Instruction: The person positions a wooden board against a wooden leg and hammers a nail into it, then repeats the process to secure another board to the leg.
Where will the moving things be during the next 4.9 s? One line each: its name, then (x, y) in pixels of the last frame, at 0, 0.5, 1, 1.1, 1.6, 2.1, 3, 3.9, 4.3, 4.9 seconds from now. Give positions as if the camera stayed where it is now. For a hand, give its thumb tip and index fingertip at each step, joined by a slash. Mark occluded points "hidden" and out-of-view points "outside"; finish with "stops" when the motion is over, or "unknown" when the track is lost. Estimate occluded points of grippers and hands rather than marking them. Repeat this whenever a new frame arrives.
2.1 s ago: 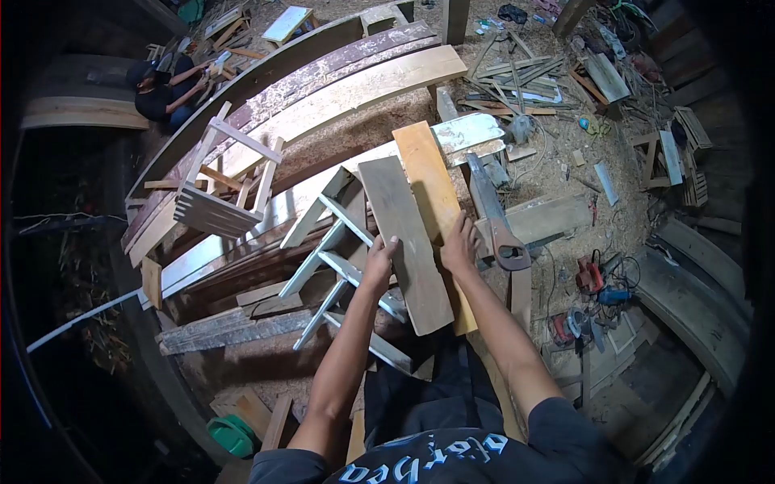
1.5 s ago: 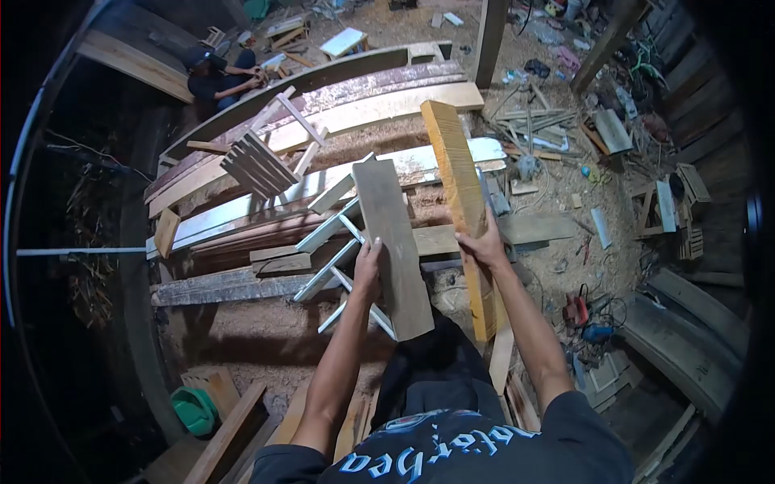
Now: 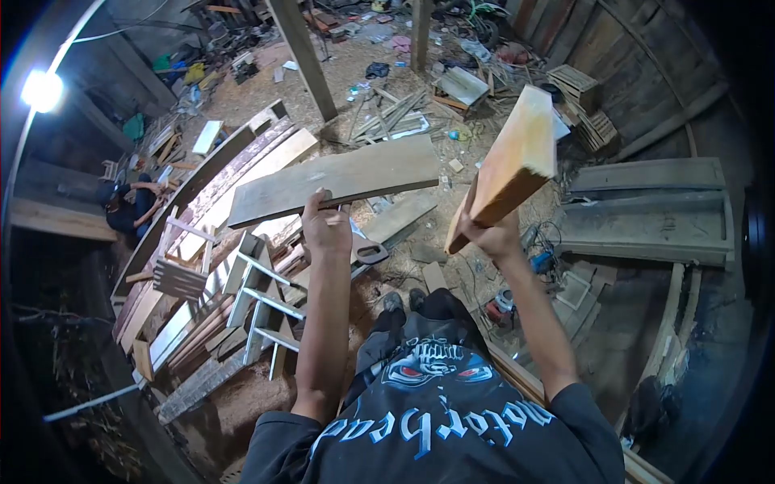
grey-brown wooden board: (337, 179) (394, 140) (451, 111) (458, 107) (454, 97) (455, 102) (450, 126) (453, 123) stops
yellow-orange wooden plank: (503, 175) (493, 178) (526, 134) (518, 148) (508, 106) (486, 115) (476, 127) stops
left hand: (317, 190)/(319, 189) (375, 148)/(375, 146) (444, 115)/(436, 114) (454, 110)/(444, 110) (451, 102)/(445, 103) (455, 107)/(448, 107) (448, 132)/(442, 134) (445, 130)/(441, 130) stops
right hand: (464, 224)/(477, 195) (472, 211)/(493, 172) (515, 161)/(511, 148) (507, 179)/(506, 166) (507, 128)/(508, 120) (482, 125)/(484, 122) (472, 128)/(466, 107) (475, 125)/(474, 102) (475, 126)/(475, 103) (484, 113)/(472, 96)

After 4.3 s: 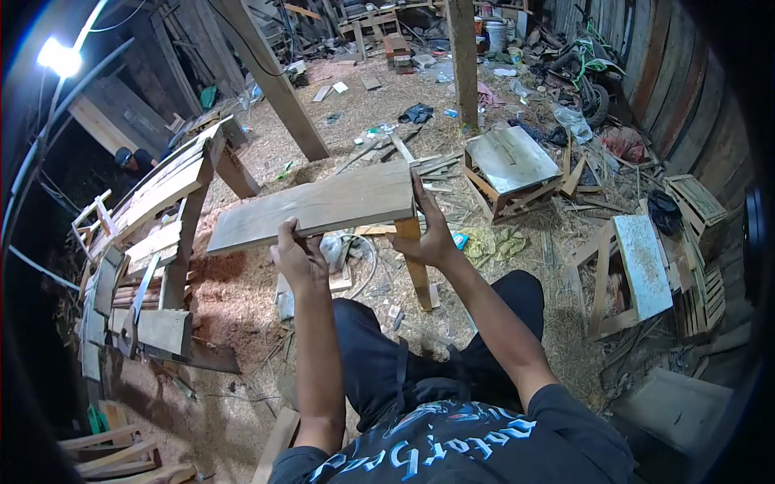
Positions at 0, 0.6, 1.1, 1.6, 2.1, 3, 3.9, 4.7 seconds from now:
grey-brown wooden board: (315, 206) (304, 205) (303, 198) (305, 198) (316, 199) (312, 223) (357, 236) (362, 313)
yellow-orange wooden plank: (411, 240) (402, 239) (400, 239) (399, 236) (402, 235) (400, 255) (411, 232) (430, 296)
left hand: (287, 219)/(289, 216) (287, 214)/(285, 220) (297, 202)/(292, 210) (295, 203)/(290, 209) (287, 213)/(288, 207) (411, 234)/(409, 159) (393, 211)/(370, 151) (407, 263)/(385, 249)
right hand: (391, 237)/(414, 168) (397, 201)/(410, 146) (403, 186)/(404, 163) (398, 186)/(402, 166) (406, 188)/(409, 165) (431, 194)/(415, 172) (394, 234)/(415, 192) (437, 225)/(440, 227)

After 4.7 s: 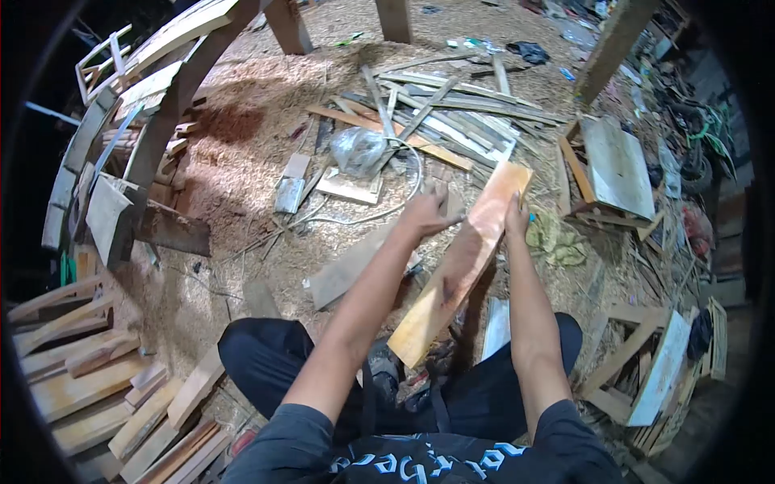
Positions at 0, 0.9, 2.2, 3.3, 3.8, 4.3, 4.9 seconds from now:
grey-brown wooden board: (375, 252) (390, 260) (390, 260) (390, 260) (390, 260) (392, 254) (420, 215)
yellow-orange wooden plank: (463, 264) (447, 266) (447, 266) (447, 266) (447, 266) (455, 253) (451, 257)
clear plastic bag of nails: (358, 151) (342, 147) (332, 165) (344, 176) (348, 167) (361, 173) (361, 173)
looped white cable: (420, 175) (420, 175) (420, 175) (414, 157) (405, 168) (420, 180) (420, 180)
left hand: (462, 220)/(441, 185) (351, 168)/(353, 155) (334, 172)/(334, 167) (343, 182)/(342, 171) (342, 167)/(338, 160) (444, 231)/(422, 199) (450, 194)/(440, 179)
right hand: (515, 189)/(513, 191) (364, 151)/(357, 147) (354, 173)/(359, 162) (356, 158)/(357, 156) (383, 142)/(386, 147) (499, 192)/(494, 192) (475, 211)/(478, 218)

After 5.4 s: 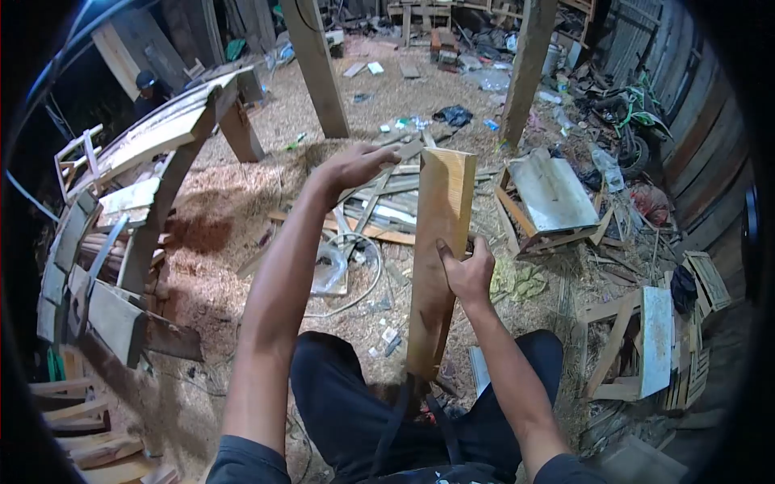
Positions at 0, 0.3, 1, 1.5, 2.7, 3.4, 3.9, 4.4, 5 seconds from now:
grey-brown wooden board: (351, 188) (296, 156) (373, 179) (389, 182) (349, 174) (344, 170) (350, 169) stops
yellow-orange wooden plank: (438, 254) (447, 224) (472, 246) (480, 255) (472, 262) stops
small metal nail: hidden hidden hidden hidden (524, 182) (509, 175) (505, 152) (499, 155) (495, 158)
left hand: (396, 155)/(393, 162) (429, 116)/(414, 107) (497, 173)/(478, 137) (485, 178)/(484, 137) (442, 197)/(476, 142) (448, 197)/(480, 143) (448, 198)/(475, 148) (443, 202)/(476, 147) (442, 206)/(473, 146)
right hand: (442, 243)/(462, 237) (441, 227)/(466, 219) (469, 200)/(484, 192) (479, 218)/(498, 210) (531, 187)/(521, 181) (516, 181)/(519, 173) (511, 145)/(507, 148) (508, 147)/(506, 150) (511, 155)/(509, 153)

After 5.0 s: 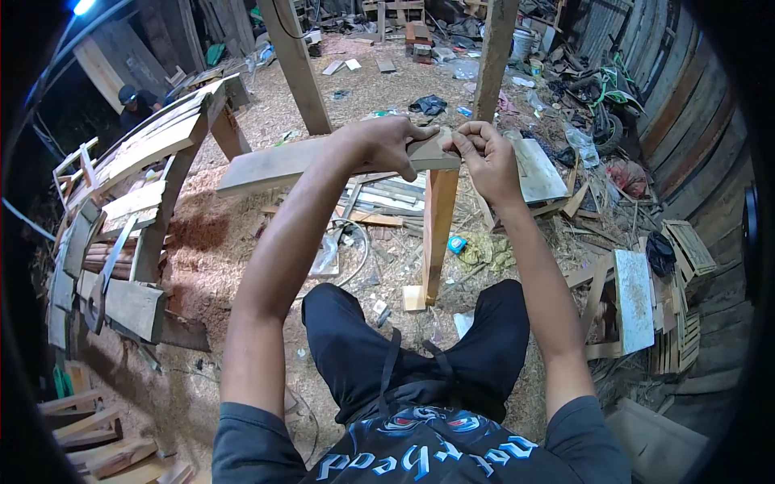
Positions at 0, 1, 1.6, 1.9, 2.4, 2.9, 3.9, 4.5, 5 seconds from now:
grey-brown wooden board: (337, 157) (338, 164) (343, 159) (337, 164) (349, 165) (369, 173) (356, 167) (356, 165) (343, 153)
small metal nail: (444, 140) (442, 142) (446, 142) (443, 144) (454, 145) (469, 147) (471, 147) (471, 146) (459, 118)
left hand: (406, 180)/(430, 132) (401, 185)/(431, 133) (402, 183)/(432, 134) (401, 188)/(431, 135) (414, 187)/(442, 132) (432, 192)/(455, 132) (428, 188)/(453, 143) (428, 187)/(450, 143) (418, 166)/(435, 116)
right hand: (456, 136)/(456, 135) (451, 138)/(450, 136) (453, 141)/(454, 137) (450, 144)/(450, 142) (461, 142)/(459, 136) (476, 143)/(476, 140) (480, 147)/(477, 140) (479, 148)/(475, 137) (467, 117)/(464, 111)

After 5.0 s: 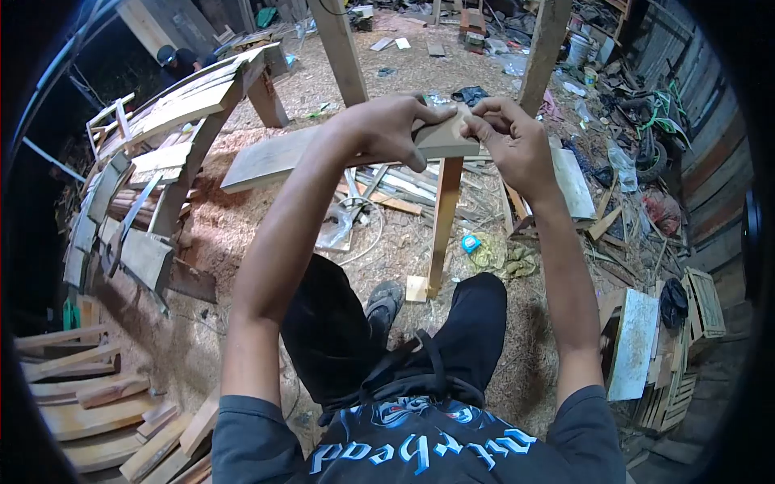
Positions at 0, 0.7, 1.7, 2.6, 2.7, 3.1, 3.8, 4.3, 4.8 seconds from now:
grey-brown wooden board: (348, 143) (357, 231) (366, 271) stops
small metal nail: (464, 123) (425, 227) (415, 283) (414, 294) stops
wooden-handled claw hammer: hidden (418, 334) (418, 334) (418, 334) (418, 334) (418, 337) (428, 313) (426, 299) (423, 306)
left hand: (415, 168)/(445, 116) (398, 252)/(420, 218) (401, 296)/(417, 269) (414, 289)/(414, 285) stops
right hand: (472, 124)/(472, 116) (429, 229)/(431, 223) (417, 288)/(418, 282) (412, 299)/(418, 295) (406, 315)/(412, 310) (407, 328)/(414, 323) (432, 327)/(436, 316) (424, 315)/(432, 308) (422, 327)/(432, 315)

